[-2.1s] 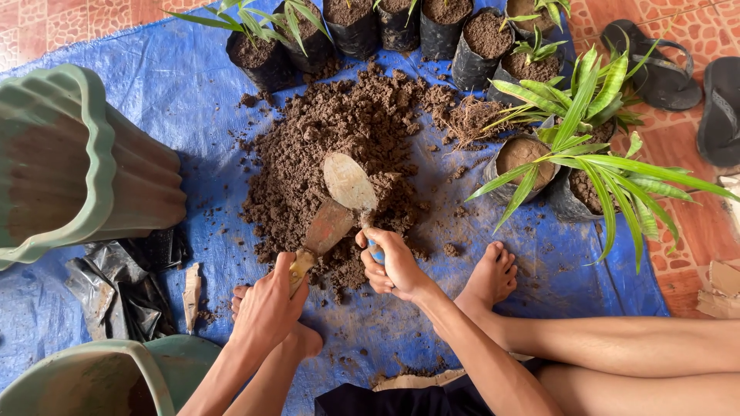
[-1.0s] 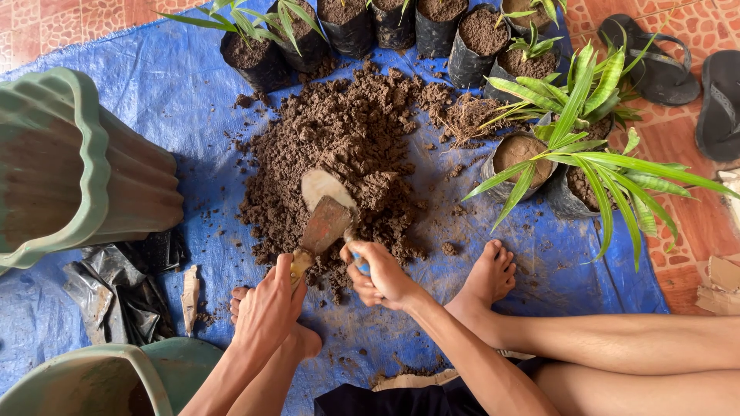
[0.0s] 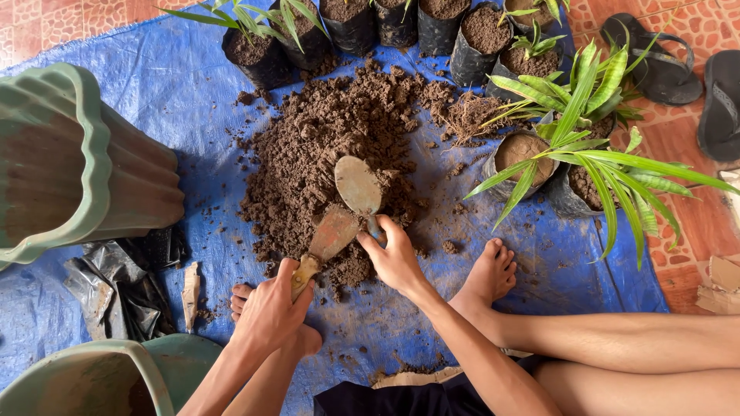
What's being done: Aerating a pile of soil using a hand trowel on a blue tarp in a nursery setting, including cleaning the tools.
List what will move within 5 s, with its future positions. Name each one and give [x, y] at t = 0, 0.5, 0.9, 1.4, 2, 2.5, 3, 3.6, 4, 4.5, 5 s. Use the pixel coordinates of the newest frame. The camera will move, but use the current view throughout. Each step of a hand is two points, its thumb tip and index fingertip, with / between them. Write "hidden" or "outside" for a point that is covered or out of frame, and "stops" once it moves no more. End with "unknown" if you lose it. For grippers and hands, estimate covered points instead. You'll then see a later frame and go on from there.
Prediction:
oval trowel with blue handle: [367, 209] [361, 212] [359, 216] [359, 213] [361, 208] [338, 224] [368, 208] [382, 200] [392, 199] [378, 203] [376, 199]
rusty scraper with yellowish handle: [321, 248] [321, 254] [323, 256] [323, 252] [321, 255] [313, 249] [330, 260] [337, 260] [345, 262] [337, 257] [329, 250]
left hand: [309, 286]/[295, 274] [313, 290]/[302, 282] [321, 295]/[306, 287] [313, 290]/[302, 281] [316, 293]/[307, 294] [309, 284]/[295, 284] [321, 296]/[309, 287] [323, 300]/[312, 292] [338, 302]/[327, 299] [331, 299]/[319, 292] [324, 292]/[311, 287]
right hand: [360, 235]/[362, 233] [355, 240]/[356, 239] [343, 247]/[338, 239] [348, 244]/[341, 242] [352, 239]/[357, 249] [335, 252]/[331, 259] [366, 247]/[349, 236] [415, 221]/[360, 200] [394, 224]/[373, 209] [386, 221]/[351, 205] [398, 221]/[354, 220]

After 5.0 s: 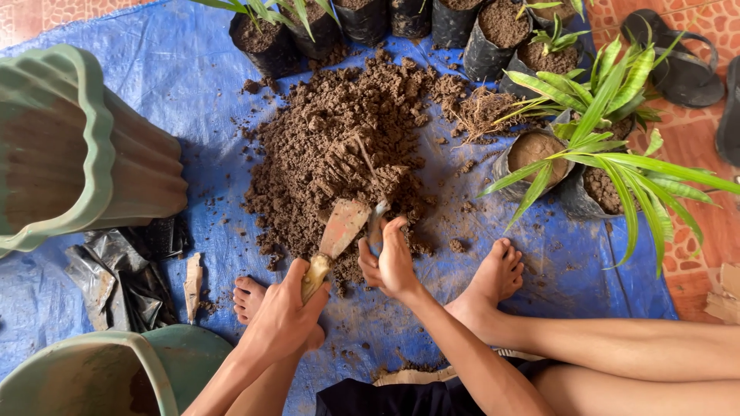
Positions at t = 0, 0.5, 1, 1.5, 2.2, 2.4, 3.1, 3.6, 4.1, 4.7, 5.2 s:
oval trowel with blue handle: [378, 195] [391, 198] [401, 194] [401, 194] [396, 205] [407, 193] [402, 188] [375, 210] [398, 183] [404, 187] [397, 188]
rusty scraper with yellowish handle: [330, 247] [341, 260] [345, 263] [347, 262] [349, 264] [348, 267] [350, 270] [343, 262] [354, 270] [358, 273] [333, 258]
left hand: [325, 290]/[311, 285] [333, 300]/[318, 292] [334, 306]/[320, 291] [335, 305]/[320, 295] [344, 308]/[328, 299] [341, 307]/[326, 299] [342, 311]/[329, 305] [341, 301]/[329, 300] [346, 312]/[331, 306] [356, 314]/[339, 314] [336, 300]/[323, 305]
right hand: [401, 218]/[355, 216] [402, 224]/[372, 192] [397, 209]/[367, 195] [396, 211]/[372, 207] [389, 224]/[368, 221] [406, 210]/[378, 201] [403, 207]/[374, 199] [377, 229]/[351, 211] [403, 202]/[364, 189] [401, 206]/[365, 187] [401, 207]/[374, 190]

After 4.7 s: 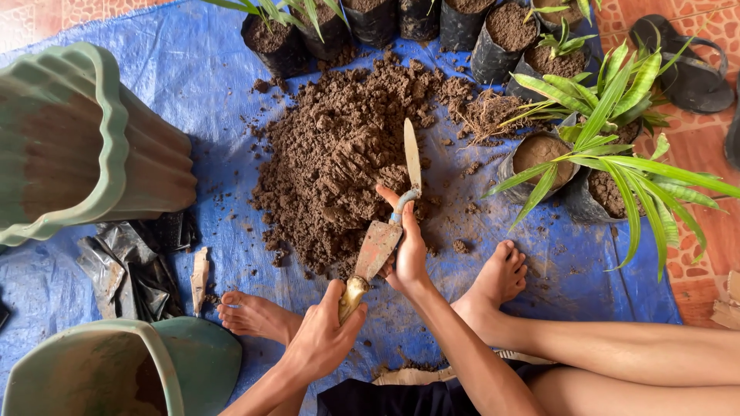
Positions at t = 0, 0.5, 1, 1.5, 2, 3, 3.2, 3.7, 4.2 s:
oval trowel with blue handle: [415, 185] [408, 186] [424, 182] [421, 178] [398, 190] [415, 176] [402, 181] [415, 188] [409, 176]
rusty scraper with yellowish handle: [367, 269] [343, 253] [367, 270] [367, 268] [360, 255] [370, 266] [361, 258] [359, 265] [360, 269]
left hand: [363, 309]/[347, 308] [344, 294]/[331, 299] [359, 311]/[347, 299] [359, 310]/[348, 303] [355, 297]/[340, 295] [359, 308]/[346, 308] [355, 300]/[344, 306] [349, 308]/[337, 302] [347, 310]/[335, 294]
right hand: [411, 204]/[377, 184] [411, 205]/[385, 187] [428, 199]/[385, 189] [423, 195]/[393, 171] [410, 210]/[367, 184] [430, 201]/[382, 179] [419, 204]/[367, 181] [420, 186]/[406, 201] [414, 190]/[402, 203]

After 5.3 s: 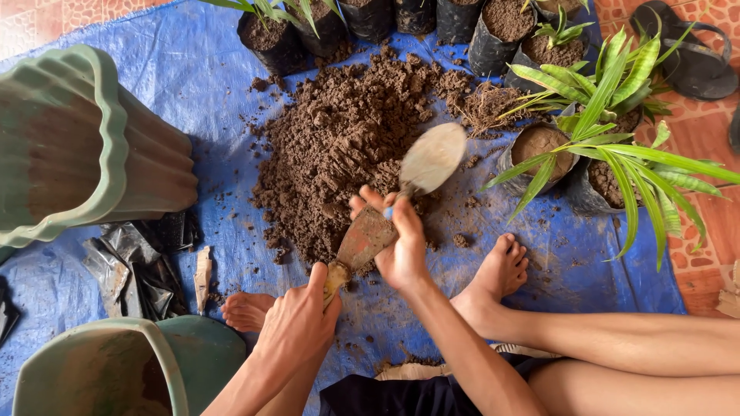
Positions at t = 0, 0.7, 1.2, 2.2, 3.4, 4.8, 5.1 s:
oval trowel with blue handle: [416, 183] [439, 178] [417, 182] [419, 170] [395, 176] [393, 190] [405, 183]
left hand: [332, 298]/[317, 285] [331, 298]/[315, 289] [337, 297]/[319, 288] [338, 302]/[322, 297] [335, 306]/[320, 304] [330, 302]/[316, 294] [328, 304]/[313, 295]
right hand: [395, 203]/[389, 203] [421, 195]/[408, 193] [402, 205]/[391, 205] [404, 205]/[396, 218] [389, 206]/[364, 195] [391, 207]/[372, 219] [407, 198]/[387, 210]

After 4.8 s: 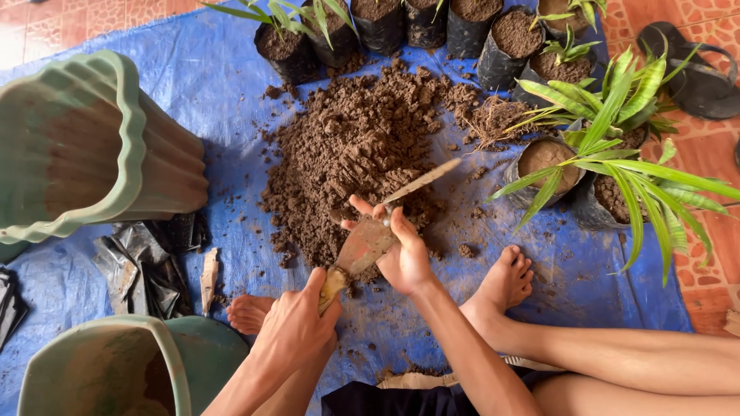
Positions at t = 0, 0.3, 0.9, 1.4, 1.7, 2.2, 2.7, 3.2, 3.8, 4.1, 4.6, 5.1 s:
oval trowel with blue handle: [400, 194] [412, 188] [420, 188] [413, 191] [425, 192] [410, 195] [417, 199] [406, 201] [396, 199] [390, 194] [405, 194] [392, 188]
rusty scraper with yellowish handle: [351, 262] [352, 261] [343, 262] [365, 272] [362, 273] [360, 273] [362, 270] [358, 269] [353, 269] [348, 265] [341, 265] [341, 265]
left hand: [334, 303]/[320, 295] [332, 304]/[317, 295] [326, 305]/[316, 295] [346, 312]/[334, 305] [347, 314]/[332, 315] [343, 315]/[331, 312] [344, 311]/[331, 308] [341, 309]/[327, 308] [334, 310]/[321, 306] [329, 307]/[316, 305] stops
right hand: [398, 211]/[379, 222] [414, 203]/[393, 214] [418, 198]/[398, 197] [434, 202]/[392, 195] [446, 206]/[401, 197] [450, 219]/[389, 196] [442, 223]/[388, 197] [432, 228]/[384, 196] [423, 238]/[385, 188] [427, 222]/[376, 198] [392, 215]/[390, 207] [393, 214]/[396, 185]

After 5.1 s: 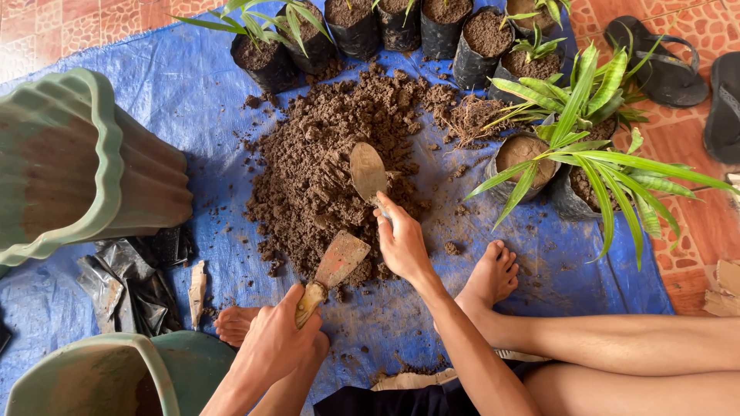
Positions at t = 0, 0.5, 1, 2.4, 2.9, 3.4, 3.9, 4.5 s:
oval trowel with blue handle: [375, 193] [349, 199] [354, 204] [344, 206] [347, 204] [356, 198] [356, 196] [382, 184]
rusty scraper with yellowish handle: [330, 273] [328, 276] [330, 269] [329, 272] [327, 274] [336, 272] [337, 262] [339, 260]
left hand: [314, 317]/[305, 311] [316, 316]/[303, 320] [318, 311]/[306, 313] [314, 313]/[300, 316] [318, 315]/[309, 318] [335, 312]/[324, 319] [331, 308]/[318, 306] [333, 305]/[321, 305]
right hand: [377, 219]/[379, 190] [375, 217]/[372, 230] [383, 210]/[371, 219] [372, 214]/[364, 228] [372, 223]/[364, 240] [369, 230]/[366, 242] [375, 228]/[370, 237] [381, 221]/[387, 230]

